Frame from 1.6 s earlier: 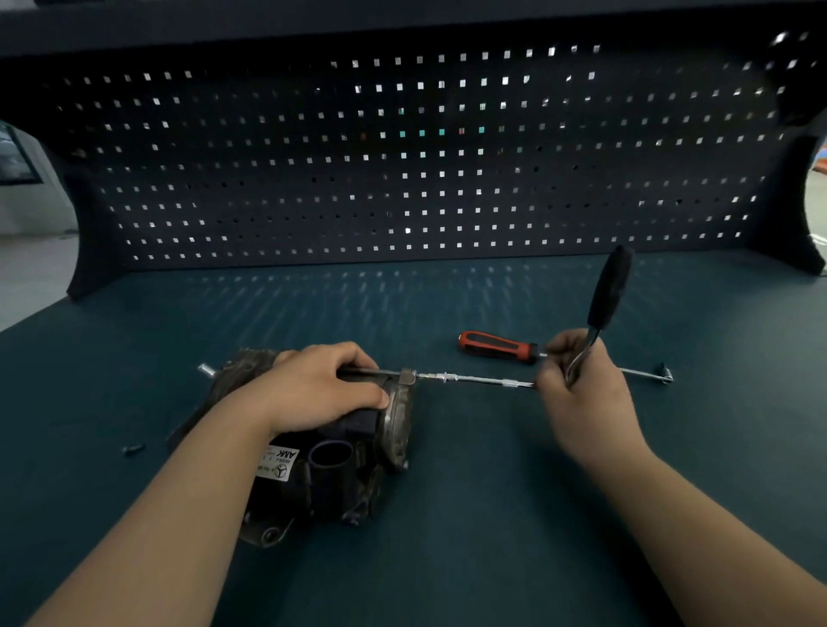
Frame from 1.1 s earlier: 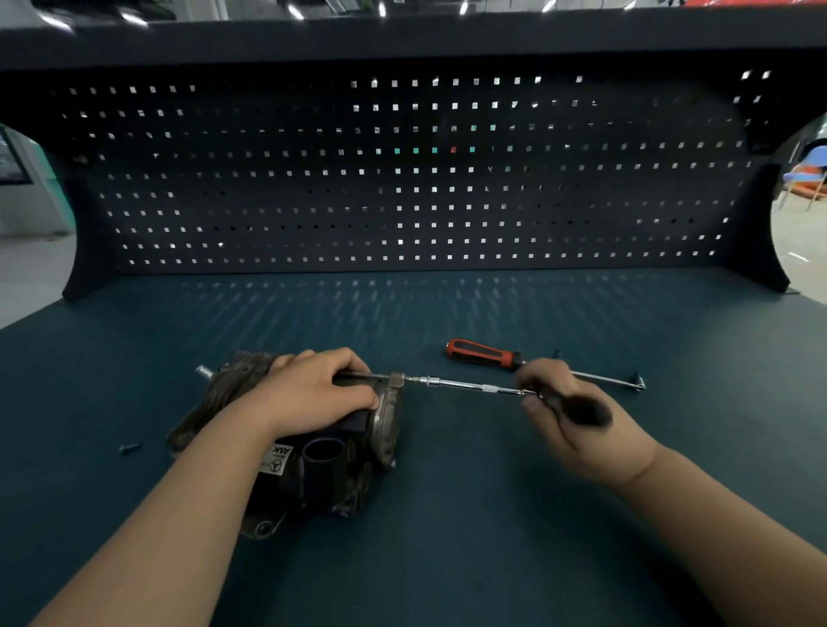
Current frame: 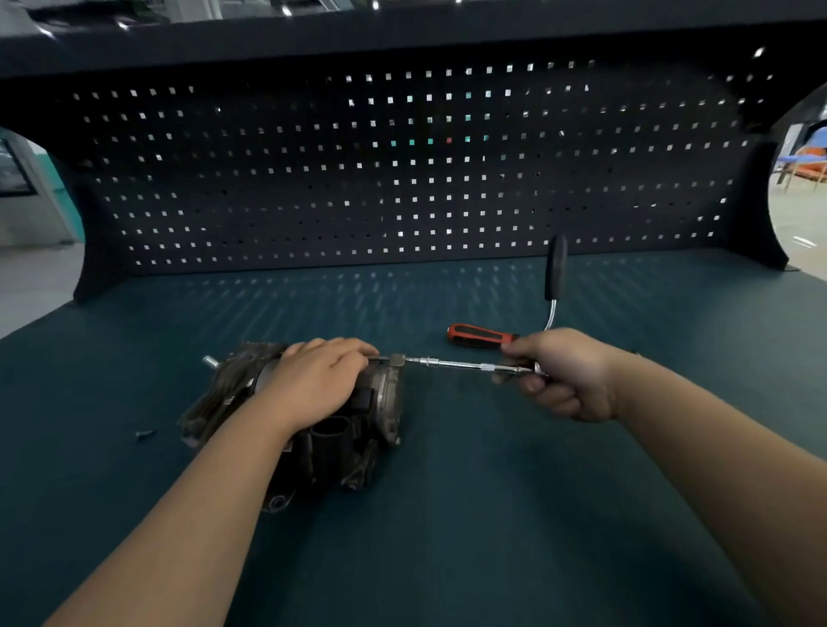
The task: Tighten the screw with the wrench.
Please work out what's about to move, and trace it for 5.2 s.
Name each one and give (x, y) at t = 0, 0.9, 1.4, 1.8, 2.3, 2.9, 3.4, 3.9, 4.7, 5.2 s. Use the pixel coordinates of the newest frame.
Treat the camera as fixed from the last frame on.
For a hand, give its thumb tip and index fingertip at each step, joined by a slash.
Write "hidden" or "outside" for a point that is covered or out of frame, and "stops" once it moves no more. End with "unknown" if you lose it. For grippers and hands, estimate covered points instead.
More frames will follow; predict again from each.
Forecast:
ratchet wrench with black handle and extension: (548, 330) (554, 396) (546, 329) (545, 340) (551, 387) (551, 388) (546, 343) (547, 320) (548, 347) (542, 318)
right hand: (501, 342)/(496, 379) (504, 363)/(501, 352) (495, 341)/(495, 371) (493, 341)/(496, 365) (499, 350)/(500, 345) (502, 348)/(504, 342) (490, 366)/(499, 388) (495, 351)/(494, 377) (493, 375)/(499, 393) (493, 351)/(495, 376)

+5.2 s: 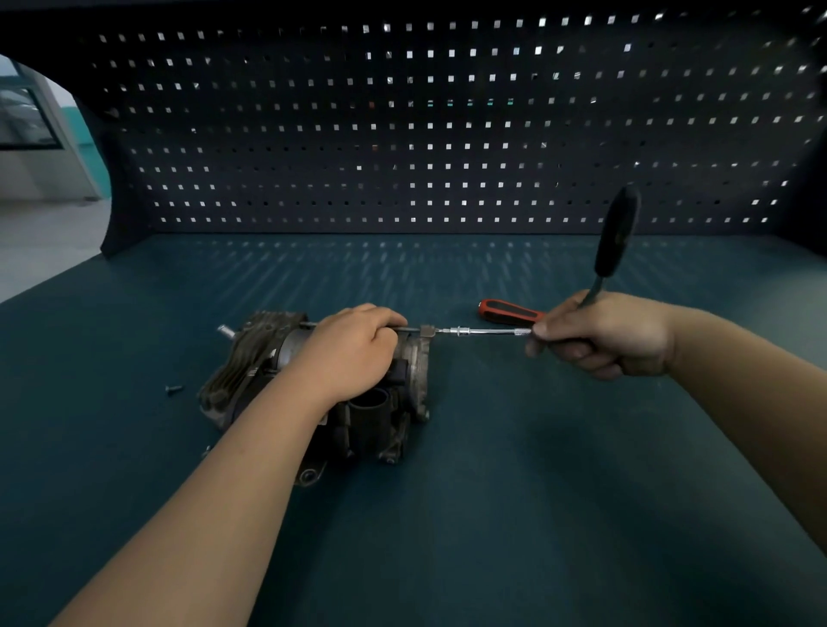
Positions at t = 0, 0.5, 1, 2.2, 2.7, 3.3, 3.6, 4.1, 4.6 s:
ratchet wrench with black handle and extension: (591, 297) (591, 355) (587, 372) (592, 361) (585, 366) (581, 377) (581, 324) (588, 357) (588, 367)
right hand: (533, 330)/(533, 356) (539, 346)/(542, 355) (551, 349)/(546, 344) (533, 342)/(523, 341) (539, 335)/(530, 334) (551, 355)/(539, 342) (531, 350)/(527, 352) (533, 352)/(534, 356) (541, 350)/(529, 335)

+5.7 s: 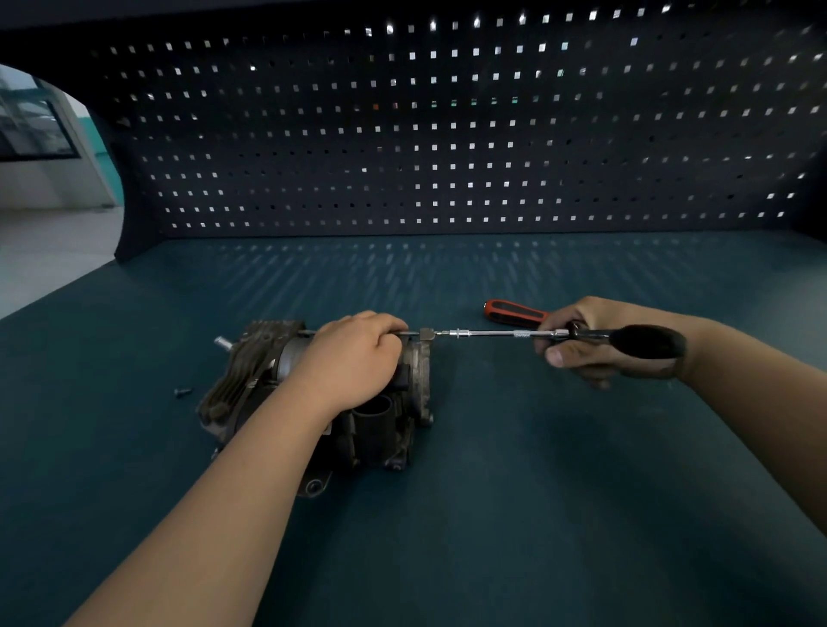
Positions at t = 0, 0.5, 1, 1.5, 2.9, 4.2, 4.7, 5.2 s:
ratchet wrench with black handle and extension: (588, 335) (608, 362) (602, 356) (627, 342) (614, 345) (640, 372) (635, 382) (633, 386)
black and silver air compressor: (332, 403) (334, 388) (348, 382) (378, 332) (365, 328) stops
left hand: (386, 329)/(408, 320) (381, 403)/(382, 364) (387, 459)/(386, 371) (437, 299)/(417, 261) (423, 395)/(402, 286) (435, 395)/(400, 289) (426, 391)/(393, 298) (436, 388)/(405, 297)
right hand: (543, 360)/(548, 363) (559, 376)/(558, 392) (546, 387)/(542, 404) (569, 370)/(573, 377) (564, 367)/(571, 376) (562, 374)/(559, 402) (558, 383)/(558, 407) (558, 384)/(556, 408)

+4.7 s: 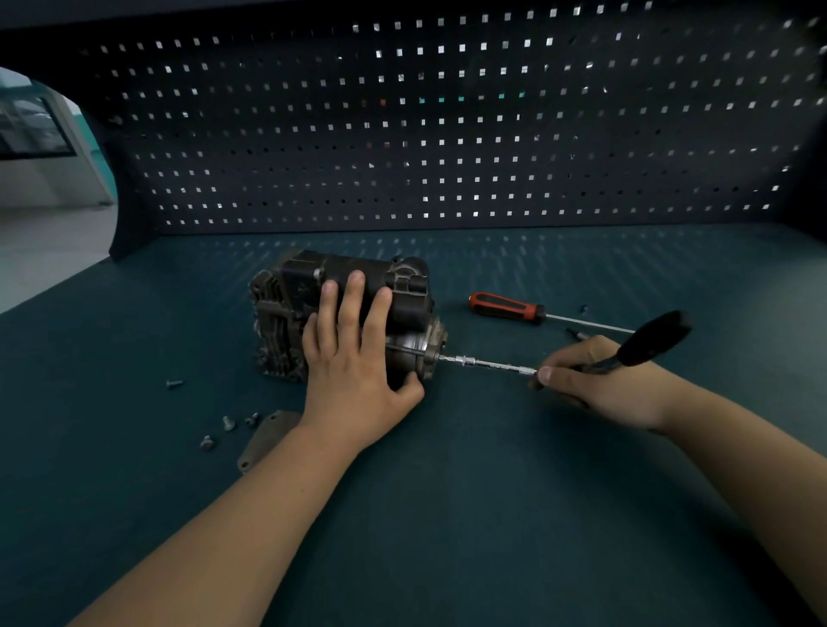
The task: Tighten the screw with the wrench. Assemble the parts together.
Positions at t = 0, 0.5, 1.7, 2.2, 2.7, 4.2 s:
ratchet wrench with black handle and extension: (598, 366) (595, 370) (591, 356) (540, 390) (562, 387) (562, 387)
black and silver air compressor: (348, 321) (346, 319) (343, 318) (344, 319) (362, 315) (410, 352)
left hand: (408, 379)/(375, 289) (418, 376)/(386, 288) (414, 379)/(380, 289) (330, 419)/(335, 371) (316, 226)/(323, 264) (142, 371)/(135, 358)
right hand: (533, 370)/(533, 393) (533, 371)/(531, 394) (533, 376)/(534, 407) (554, 374)/(541, 344) (391, 240)/(415, 250) (553, 359)/(554, 350)

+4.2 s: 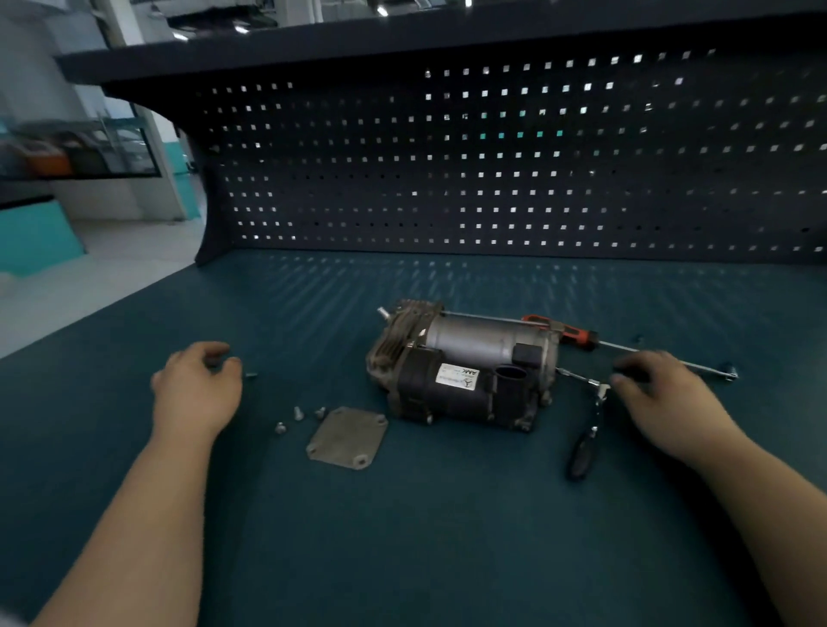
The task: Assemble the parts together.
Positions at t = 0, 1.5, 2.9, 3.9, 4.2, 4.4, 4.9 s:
ratchet wrench with black handle and extension: (597, 411) (597, 411) (622, 415) (632, 393) stops
black and silver air compressor: (465, 366) (403, 345) (453, 367) (450, 365) (453, 365) (456, 366) (487, 364)
left hand: (233, 360)/(226, 349) (385, 328)/(391, 319) (312, 341)/(322, 327) (401, 364)/(409, 342) (435, 442)/(432, 341) (450, 433)/(451, 339) (527, 404)/(509, 334)
right hand: (609, 384)/(610, 376) (627, 358)/(634, 355) (613, 349)/(615, 348) (520, 343)/(502, 339) (525, 340)/(506, 337) (528, 339)/(511, 337) (564, 333)/(545, 341)

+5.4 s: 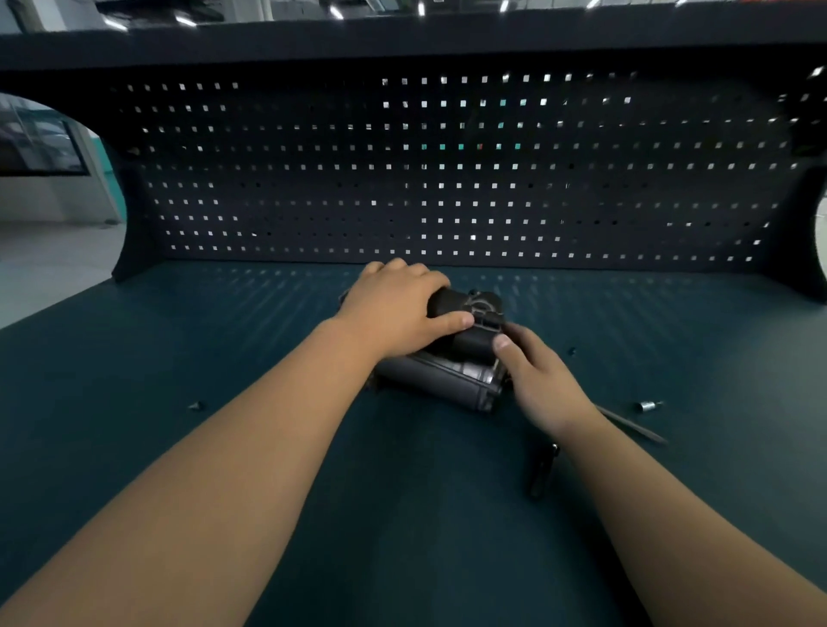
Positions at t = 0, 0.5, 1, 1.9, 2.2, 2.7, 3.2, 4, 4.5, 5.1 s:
black and silver air compressor: (433, 349) (385, 371) (364, 364) (347, 362) (347, 362) (347, 362) (347, 362) (347, 362) (347, 362) (332, 369)
square metal cover plate: (264, 487) (264, 487) (264, 487) (264, 487) (264, 487) (264, 487) (264, 487) (264, 487) (280, 473) (235, 426)
handful of short screws: (201, 465) (201, 465) (201, 465) (201, 465) (217, 452) (182, 441) (146, 429) (210, 458) hidden hidden
left hand: (469, 317)/(449, 283) (404, 298)/(386, 264) (378, 354)/(369, 295) (223, 412)/(227, 400) (234, 447)/(244, 422) (259, 432)/(236, 442) (162, 399)/(180, 399) (196, 388)/(279, 420) (314, 520)/(291, 445) (239, 428)/(219, 448)
right hand: (495, 334)/(489, 320) (383, 397)/(414, 386) (367, 435)/(371, 385) (431, 409)/(428, 399) (426, 421)/(422, 415) (428, 431)/(424, 430) (429, 431)/(423, 433) (426, 434)/(423, 436) (418, 410)/(416, 389) (311, 395)/(301, 313)

